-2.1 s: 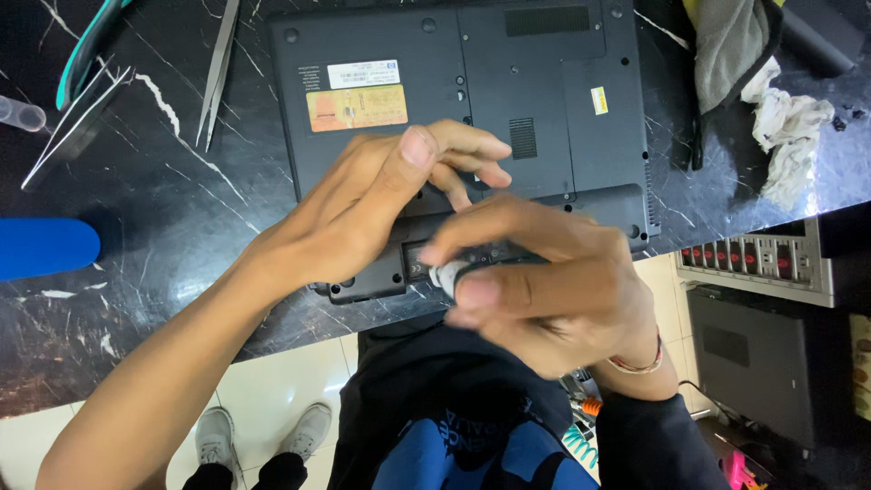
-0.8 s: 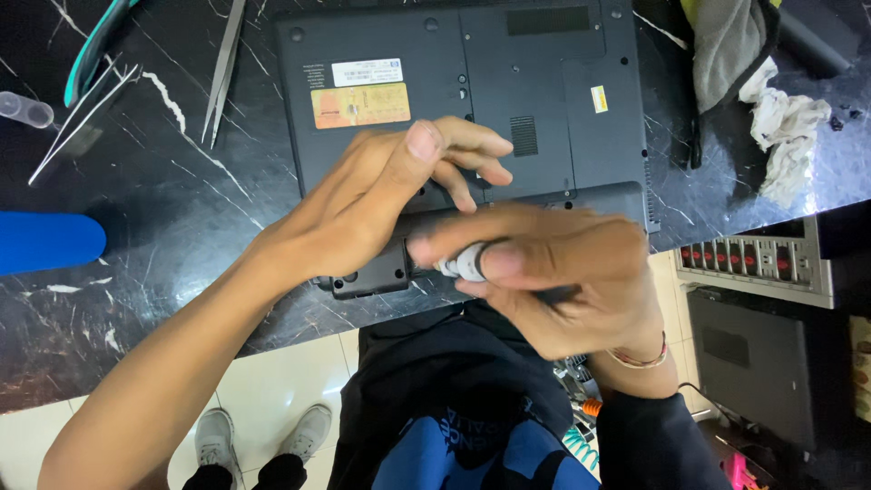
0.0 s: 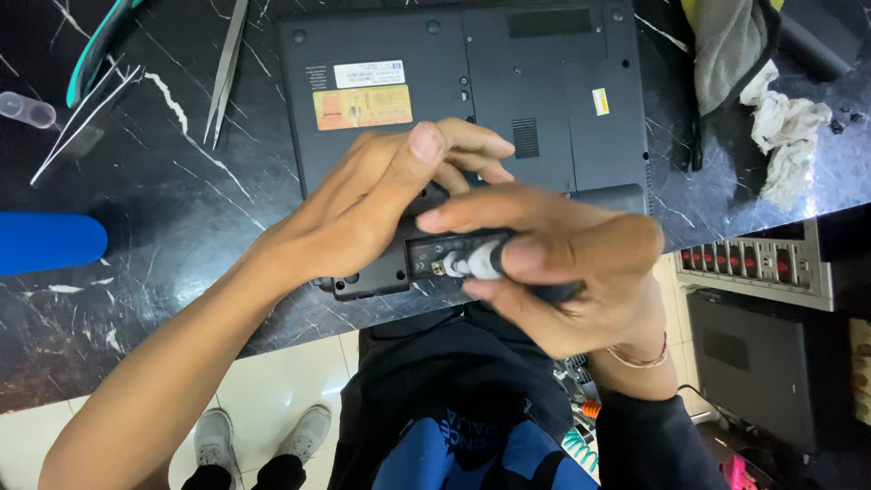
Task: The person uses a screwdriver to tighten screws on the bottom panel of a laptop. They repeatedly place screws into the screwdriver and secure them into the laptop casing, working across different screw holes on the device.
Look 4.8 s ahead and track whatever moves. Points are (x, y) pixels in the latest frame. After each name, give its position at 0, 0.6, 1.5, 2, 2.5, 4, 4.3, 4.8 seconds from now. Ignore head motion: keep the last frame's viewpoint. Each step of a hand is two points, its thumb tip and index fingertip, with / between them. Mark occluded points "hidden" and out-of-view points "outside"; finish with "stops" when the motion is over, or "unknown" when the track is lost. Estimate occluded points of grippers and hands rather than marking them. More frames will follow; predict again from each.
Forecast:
black and grey precision screwdriver: (479, 260) (551, 204) (593, 208) (610, 216) (646, 251) (822, 259) stops
left hand: (422, 130)/(506, 155) (426, 126)/(508, 151) (474, 183)/(487, 178) (513, 206)/(535, 190) (593, 227)/(620, 202) (820, 134)/(822, 135) (795, 124)/(810, 137) (818, 128)/(810, 138)
right hand: (465, 278)/(517, 250) (533, 253)/(550, 249) (601, 224)/(698, 242) (616, 238)/(713, 265) (643, 270)/(745, 306) (824, 272)/(834, 265) stops

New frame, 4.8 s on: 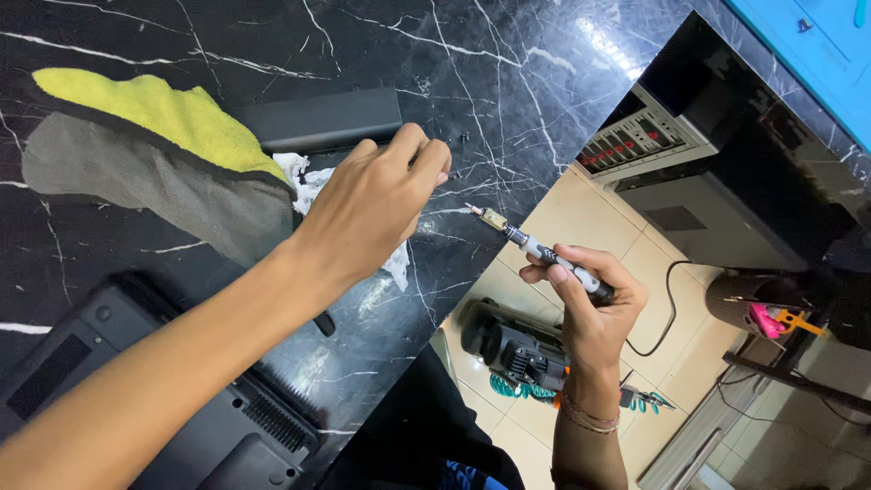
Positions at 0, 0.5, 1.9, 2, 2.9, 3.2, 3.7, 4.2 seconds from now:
black and grey precision screwdriver: (544, 256) (545, 271) outside (416, 484) outside outside outside outside
left hand: (430, 169)/(429, 184) (428, 214)/(428, 215) outside outside outside outside outside outside
right hand: (551, 268)/(557, 253) (554, 287)/(560, 271) outside/(458, 480) outside/(459, 454) outside outside outside outside

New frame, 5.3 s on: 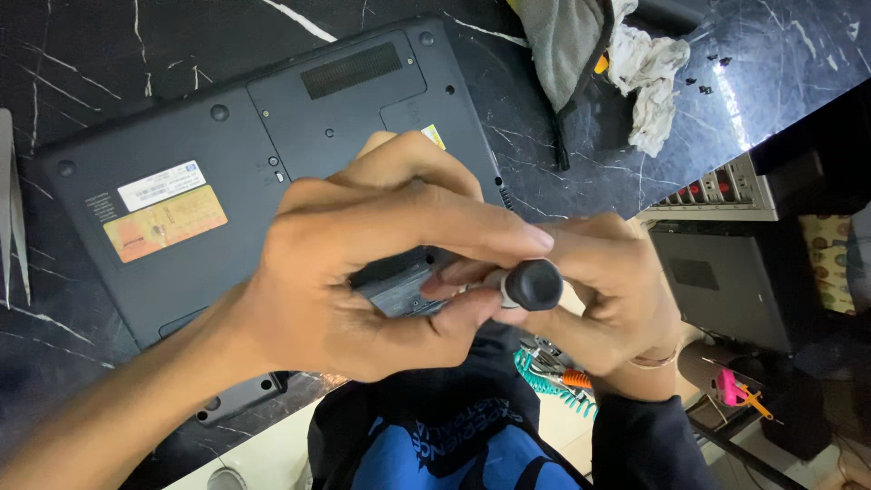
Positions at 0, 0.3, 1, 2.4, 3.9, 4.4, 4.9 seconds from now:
black and grey precision screwdriver: (512, 286) (514, 307) (508, 316) (519, 255) (518, 339) (515, 327) (521, 315)
left hand: (503, 281)/(526, 238) (549, 331)/(538, 262) (484, 322)/(585, 268) (497, 291)/(544, 184) (512, 350)/(581, 300) (520, 346)/(596, 268) (509, 350)/(598, 263)
right hand: (498, 309)/(483, 293) (492, 305)/(512, 292) (524, 300)/(560, 314) (488, 302)/(516, 256) (546, 313)/(520, 298) (506, 308)/(549, 312) (477, 335)/(489, 310)

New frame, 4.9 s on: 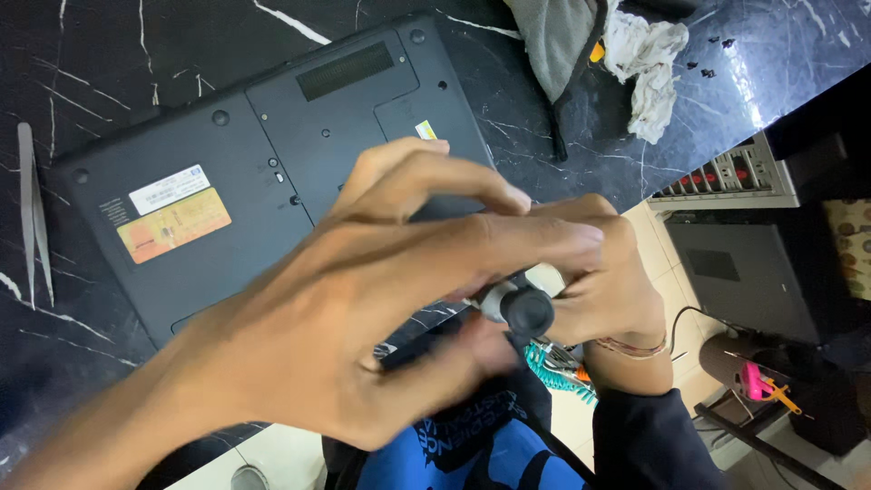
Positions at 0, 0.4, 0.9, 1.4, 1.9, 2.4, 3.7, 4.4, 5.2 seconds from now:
black and grey precision screwdriver: (506, 302) (496, 302) (496, 308) (502, 308) (488, 310) (497, 294) (634, 221) (680, 209) (706, 200)
left hand: (491, 335)/(569, 245) (491, 325)/(574, 220) (482, 342)/(570, 224) (491, 348)/(574, 246) (496, 322)/(516, 297) (482, 312)/(559, 264) (509, 247)/(541, 199) (708, 108)/(717, 99) (682, 76)/(696, 87)
right hand: (467, 324)/(480, 300) (476, 305)/(481, 287) (465, 323)/(474, 290) (466, 326)/(481, 294) (481, 315)/(478, 293) (475, 307)/(502, 295) (634, 231)/(697, 208) (684, 223)/(673, 201) (712, 216)/(699, 194)

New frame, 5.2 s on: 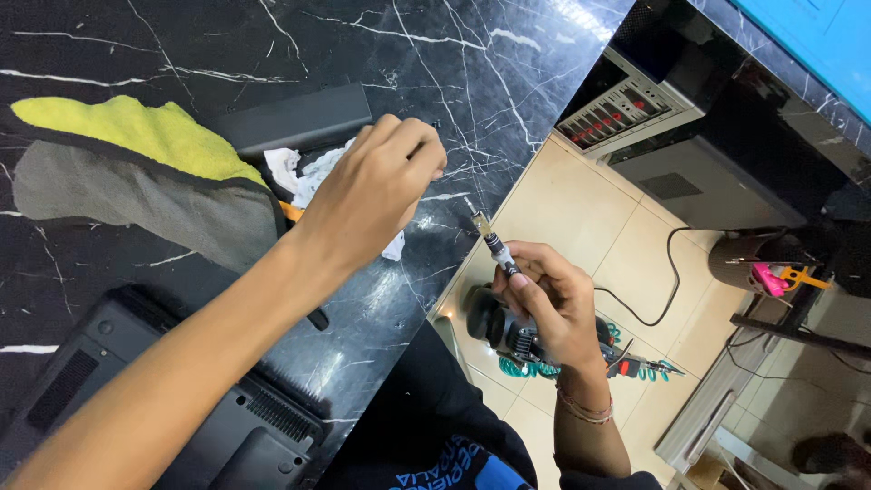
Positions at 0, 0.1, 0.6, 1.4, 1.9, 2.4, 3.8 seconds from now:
left hand: (414, 167)/(427, 176) (388, 171)/(425, 176) (383, 165)/(430, 165) (382, 127)/(425, 124) (383, 138)/(417, 145) (381, 148)/(422, 138) (397, 163)/(401, 161)

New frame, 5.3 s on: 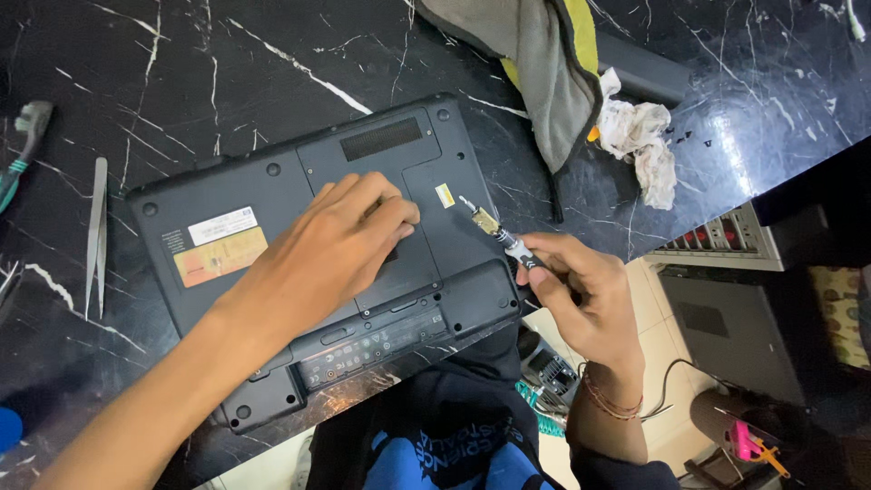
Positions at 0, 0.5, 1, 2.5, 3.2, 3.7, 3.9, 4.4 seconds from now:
black and grey precision screwdriver: (520, 253) (508, 253) (549, 256) (724, 249) (721, 255) (698, 250) (678, 257) (540, 257)
left hand: (394, 230)/(399, 230) (391, 246)/(406, 221) (472, 223)/(462, 230) (650, 138)/(653, 146) (665, 124)/(694, 141) (645, 161)/(662, 179) (621, 176)/(641, 191) (433, 195)/(431, 213)
right hand: (534, 269)/(520, 244) (521, 261)/(502, 239) (559, 268)/(546, 243) (724, 259)/(721, 242) (725, 269)/(719, 250) (704, 265)/(694, 244) (683, 272)/(672, 252) (556, 272)/(541, 249)

